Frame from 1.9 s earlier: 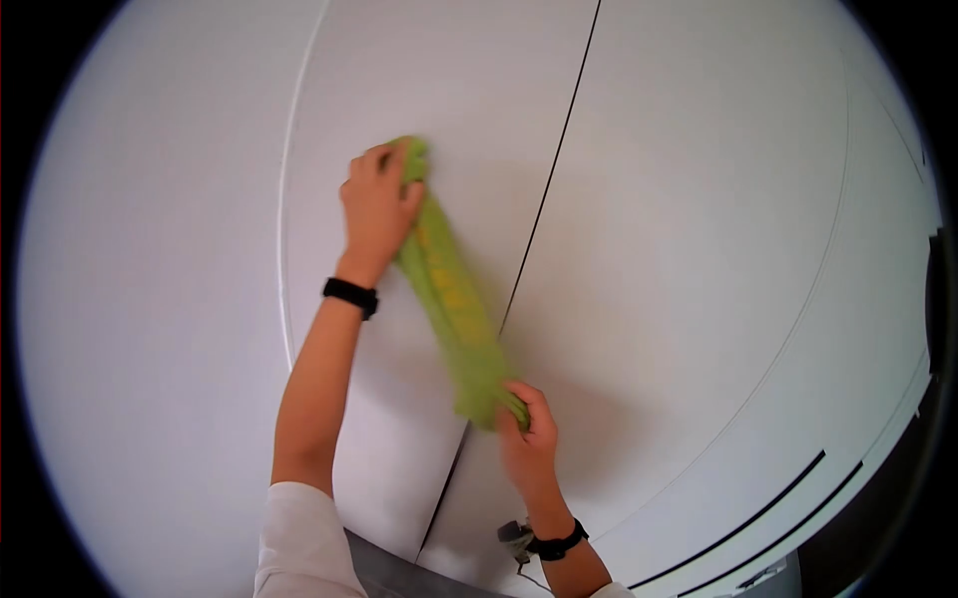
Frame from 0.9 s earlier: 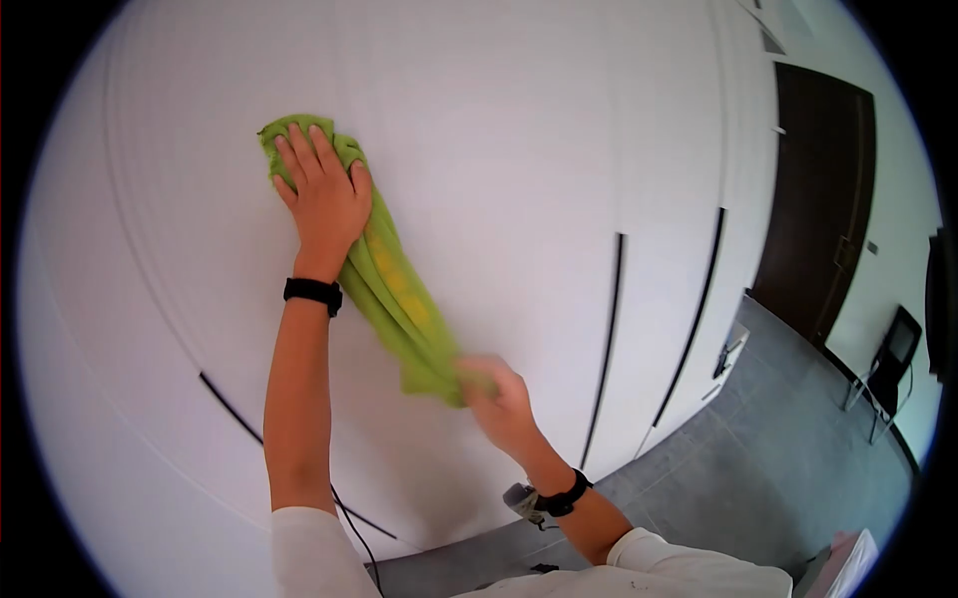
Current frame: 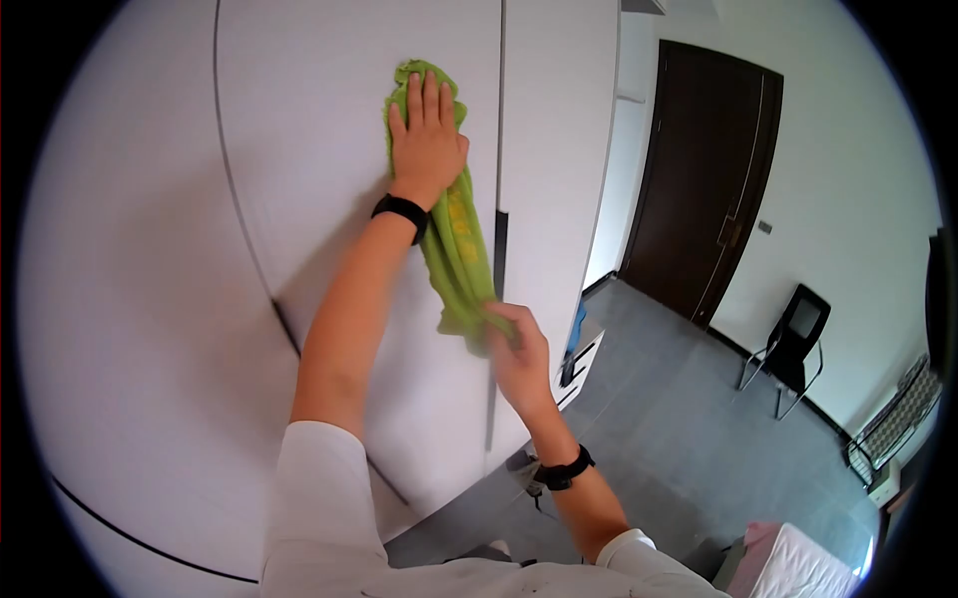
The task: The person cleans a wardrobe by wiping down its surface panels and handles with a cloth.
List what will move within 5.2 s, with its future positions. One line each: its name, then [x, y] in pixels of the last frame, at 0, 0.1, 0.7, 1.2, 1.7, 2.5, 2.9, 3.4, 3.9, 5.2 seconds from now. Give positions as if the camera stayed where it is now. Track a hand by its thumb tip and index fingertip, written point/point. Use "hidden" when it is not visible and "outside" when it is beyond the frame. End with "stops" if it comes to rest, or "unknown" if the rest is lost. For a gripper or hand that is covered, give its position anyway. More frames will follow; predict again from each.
green cloth with yellow lettering: [452, 220] [488, 209] [596, 187] [578, 216] [507, 284] [412, 451] [389, 398] [342, 392] [257, 467] [132, 478]
left hand: [454, 129]/[443, 84] [474, 119]/[464, 79] [577, 175]/[557, 137] [573, 255]/[558, 250] [484, 353]/[472, 340] [390, 521]/[377, 518] [350, 482]/[339, 476] [272, 471]/[259, 462] [212, 502]/[203, 487] [96, 464]/[91, 464]
right hand: [489, 322]/[485, 301] [541, 300]/[540, 280] [629, 151]/[620, 145] [587, 149]/[588, 142] [530, 195]/[526, 191] [449, 387]/[446, 379] [445, 355]/[447, 345] [386, 343]/[400, 326] [335, 412]/[344, 399] [154, 462]/[146, 457]

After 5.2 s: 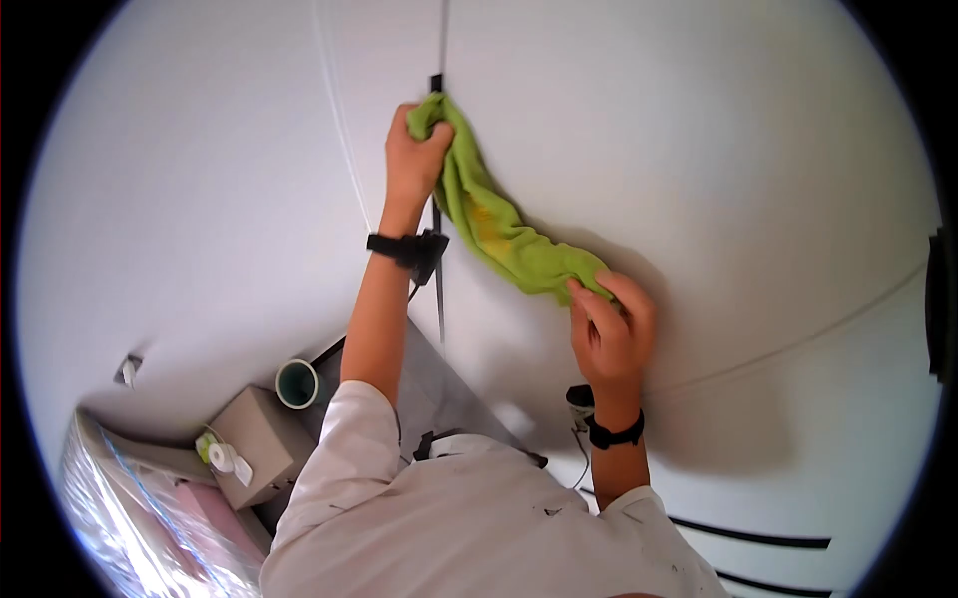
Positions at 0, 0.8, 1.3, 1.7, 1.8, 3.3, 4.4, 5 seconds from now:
green cloth with yellow lettering: [494, 227] [562, 527] outside outside outside outside outside outside
left hand: [442, 123]/[431, 111] [536, 476]/[542, 469] [596, 580]/[600, 564] outside outside [703, 592]/outside outside outside
right hand: [572, 285]/[584, 283] [618, 543]/[626, 540] outside outside outside outside outside outside/[823, 595]

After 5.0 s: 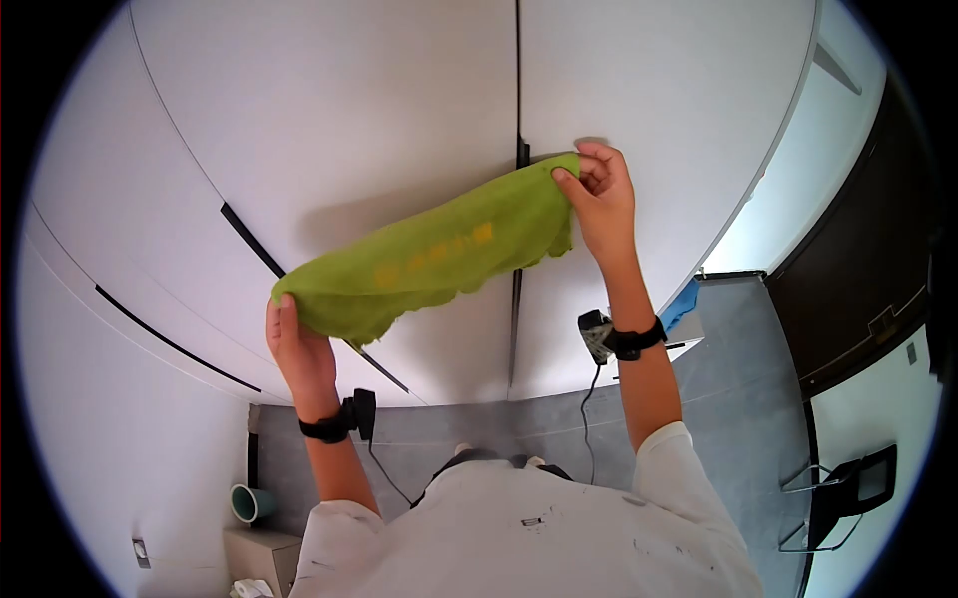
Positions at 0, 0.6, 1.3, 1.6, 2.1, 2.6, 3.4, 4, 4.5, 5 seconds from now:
green cloth with yellow lettering: [434, 253] [401, 252] [400, 248] [397, 245] [394, 235] [408, 256] [419, 234] [437, 236] [432, 239] [417, 241]
left hand: [282, 298]/[293, 281] [271, 296]/[282, 285] [273, 287]/[282, 274] [276, 291]/[285, 277] [267, 285]/[278, 270] [289, 291]/[301, 279] [303, 307]/[313, 292] [340, 309]/[350, 296] [326, 307]/[336, 292] [321, 316]/[332, 300]
right hand: [564, 163]/[567, 155] [554, 161]/[567, 153] [554, 175]/[559, 161] [550, 167]/[552, 157] [535, 158]/[544, 142] [541, 166]/[545, 162] [515, 151]/[527, 145] [511, 141]/[517, 154] [513, 150]/[524, 149] [499, 150]/[507, 141]

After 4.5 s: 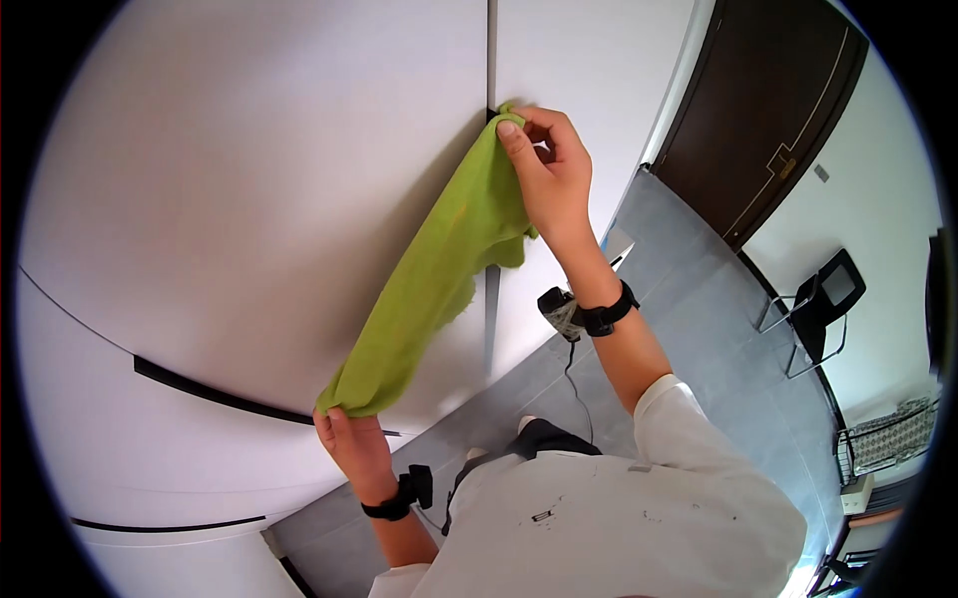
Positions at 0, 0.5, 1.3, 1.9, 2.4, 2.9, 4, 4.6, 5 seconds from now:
green cloth with yellow lettering: [439, 266] [425, 276] [424, 276] [434, 283] [282, 369] [275, 351] [519, 241] [519, 253] [535, 245]
left hand: [330, 411]/[328, 387] [330, 424]/[329, 399] [338, 420]/[339, 397] [325, 422]/[324, 401] [158, 411]/[140, 414] [171, 358]/[157, 370] [504, 340]/[486, 337] [494, 334]/[475, 318] [477, 344]/[462, 327]
right hand: [505, 128]/[511, 124] [493, 131]/[501, 119] [493, 129]/[499, 120] [544, 116]/[550, 115] [428, 158]/[438, 135] [346, 197]/[348, 180] [537, 114]/[556, 87] [536, 118]/[553, 94] [565, 140]/[579, 125]

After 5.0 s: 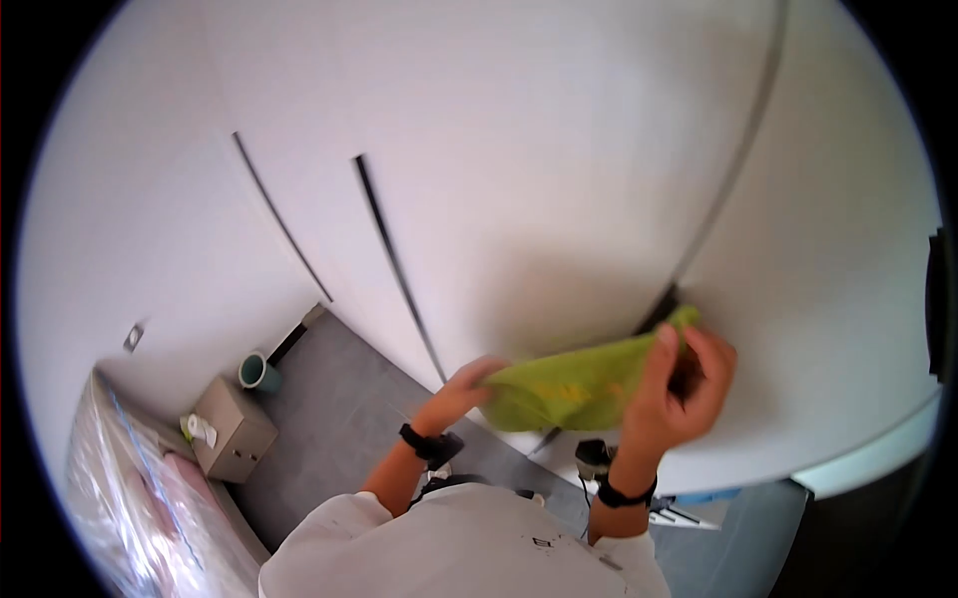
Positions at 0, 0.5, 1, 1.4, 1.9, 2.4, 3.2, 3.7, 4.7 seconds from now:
green cloth with yellow lettering: [579, 381] [402, 317] [351, 302] [268, 259] [246, 172] [234, 140] [250, 132] [251, 129] [246, 122]
left hand: [499, 387]/[511, 371] [358, 349]/[364, 348] [316, 363]/[320, 344] [263, 265]/[270, 260] [230, 169]/[234, 164] [233, 130]/[229, 122] [237, 107]/[240, 110] stops
right hand: [653, 335]/[669, 333] [464, 201]/[475, 196] [417, 163]/[430, 154] [298, 183]/[302, 178] [272, 166]/[266, 163] [250, 144]/[240, 139] [271, 133]/[263, 129] [280, 124]/[284, 118] [260, 129]/[259, 113]

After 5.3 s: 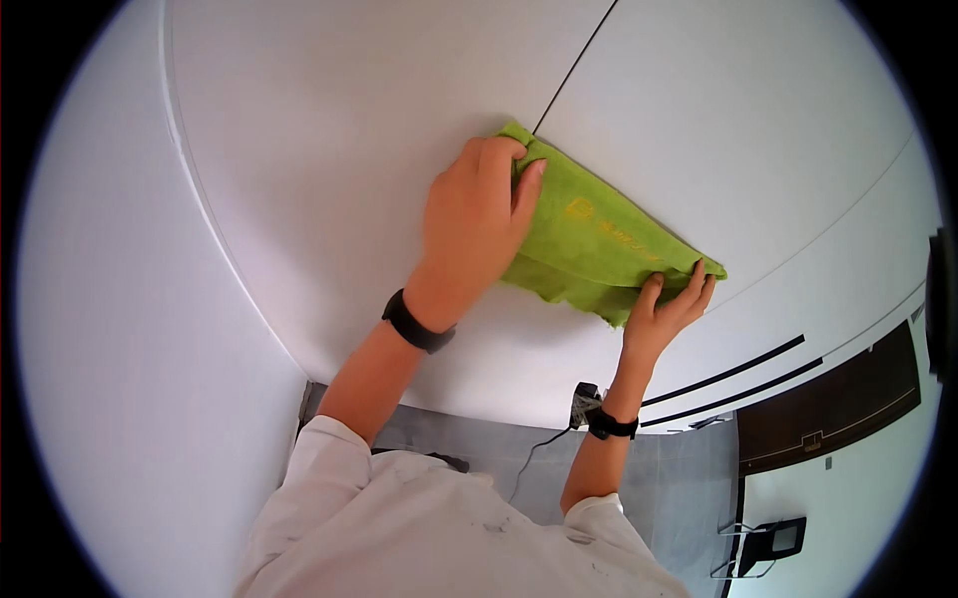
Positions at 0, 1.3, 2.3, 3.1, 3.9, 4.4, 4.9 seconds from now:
green cloth with yellow lettering: [594, 236] [602, 236] [597, 228] [687, 258] [768, 317] [800, 326] [812, 310]
left hand: [529, 168]/[513, 154] [555, 160]/[554, 146] [567, 169]/[583, 155] [673, 151]/[662, 128] [801, 262]/[820, 257] [809, 288]/[818, 284] [804, 274]/[815, 267]
right hand: [661, 279]/[702, 264] [662, 276]/[699, 256] [673, 264]/[694, 249] [694, 308]/[713, 300] [748, 377]/[760, 372] [807, 370]/[817, 360] [814, 328]/[825, 317]

